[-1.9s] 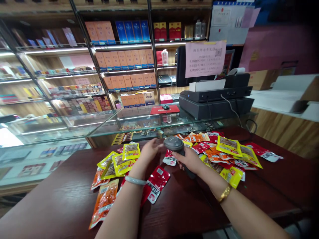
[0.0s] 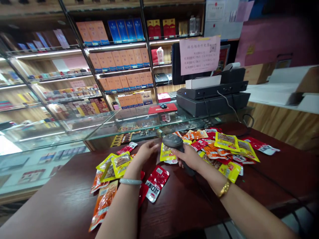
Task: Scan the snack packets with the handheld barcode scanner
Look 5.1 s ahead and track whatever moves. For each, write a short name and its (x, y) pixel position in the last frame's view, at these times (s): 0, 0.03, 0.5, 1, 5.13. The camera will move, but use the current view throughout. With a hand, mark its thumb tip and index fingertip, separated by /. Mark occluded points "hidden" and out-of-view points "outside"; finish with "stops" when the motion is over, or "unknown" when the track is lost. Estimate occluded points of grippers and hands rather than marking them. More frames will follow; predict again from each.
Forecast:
gray handheld barcode scanner: (174, 143) (174, 143) (171, 147) (171, 147) (167, 152)
small orange snack packet: hidden hidden (143, 159) (148, 158) (154, 157)
yellow snack packet: (122, 163) (122, 163) (122, 163) (122, 163) (150, 143)
left hand: (154, 146)/(153, 143) (153, 146)/(151, 143) (145, 159)/(139, 153) (142, 144)/(140, 146) (149, 138)/(146, 141)
right hand: (169, 150)/(174, 154) (169, 151)/(174, 154) (167, 155)/(172, 156) (167, 155)/(172, 157) (164, 163)/(166, 162)

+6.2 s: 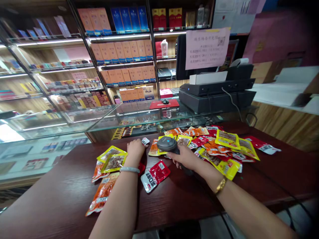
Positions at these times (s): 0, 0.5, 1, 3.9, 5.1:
gray handheld barcode scanner: (168, 145) (169, 144) (171, 143) (187, 170) (189, 187)
red and white snack packet: (143, 143) (148, 137) (150, 132) (176, 149) (176, 149)
red and white snack packet: (156, 176) (156, 176) (156, 176) (163, 176) (190, 168)
red and white snack packet: hidden hidden hidden (122, 207) (134, 198)
left hand: (147, 145)/(142, 143) (145, 132)/(145, 135) (153, 134)/(154, 136) (166, 178)/(156, 171) (128, 202)/(121, 196)
right hand: (165, 154)/(170, 154) (166, 152)/(169, 154) (167, 151)/(169, 152) (183, 184)/(183, 174) (187, 206)/(186, 198)

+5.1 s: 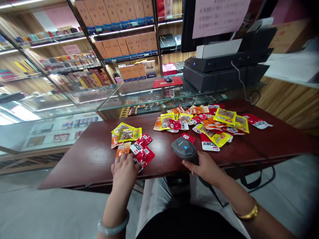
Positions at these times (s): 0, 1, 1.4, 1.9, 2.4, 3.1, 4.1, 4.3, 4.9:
gray handheld barcode scanner: (185, 150) (187, 149) (188, 147) (184, 150) (182, 151) (172, 150) (164, 150) (171, 147) (172, 148)
red and white snack packet: (144, 158) (168, 145) (174, 144) (178, 137) (178, 137) (178, 137) hidden hidden hidden
red and white snack packet: (141, 143) (141, 143) (141, 143) (144, 141) (163, 143) (161, 149) stops
long orange snack packet: (123, 150) (123, 150) (123, 150) (123, 150) (123, 150) (116, 155) (148, 147) (155, 143) (170, 156)
left hand: (139, 160)/(134, 157) (167, 150)/(162, 146) (170, 146)/(167, 139) (145, 147)/(137, 145) (162, 151)/(158, 145) (141, 147)/(135, 143) (151, 153)/(146, 148) (158, 150)/(155, 144) (138, 138)/(129, 130)
right hand: (182, 161)/(182, 157) (184, 161)/(182, 155) (184, 158)/(182, 151) (181, 161)/(180, 155) (178, 163)/(178, 156) (170, 161)/(169, 155) (161, 162)/(160, 154) (167, 158)/(167, 151) (169, 158)/(167, 153)

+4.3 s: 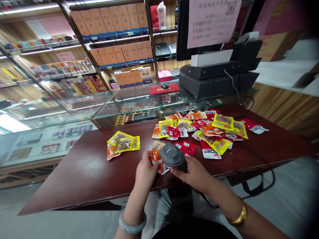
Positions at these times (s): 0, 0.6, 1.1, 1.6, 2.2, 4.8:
long orange snack packet: (156, 155) (172, 169) stops
yellow snack packet: (127, 144) (131, 143) (143, 146) (147, 151) (142, 146) (172, 140)
yellow snack packet: (118, 138) (118, 138) (118, 138) (118, 138) (118, 138) (126, 138)
left hand: (159, 161)/(155, 154) (137, 147)/(127, 139) (140, 153)/(134, 143) (150, 161)/(139, 150) (140, 150)/(138, 149) (132, 141)/(117, 137)
right hand: (170, 170)/(168, 162) (171, 171)/(169, 164) (172, 166)/(176, 166) (173, 168)/(173, 164) (172, 173)/(171, 166) unknown

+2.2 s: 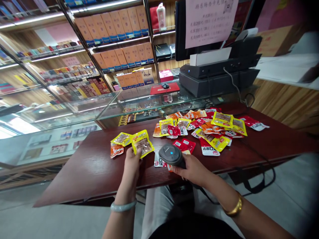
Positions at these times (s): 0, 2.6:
yellow snack packet: (143, 144) (172, 138)
yellow snack packet: (123, 139) (128, 137)
left hand: (140, 147)/(139, 147) (134, 140)/(119, 136)

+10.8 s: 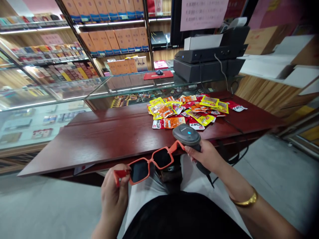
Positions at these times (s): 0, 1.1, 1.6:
gray handheld barcode scanner: (187, 137) (184, 119) (255, 99)
orange-framed sunglasses: (150, 163) (149, 170) hidden
right hand: (183, 147)/(186, 147) (184, 129)/(189, 121) (245, 104)/(250, 103)

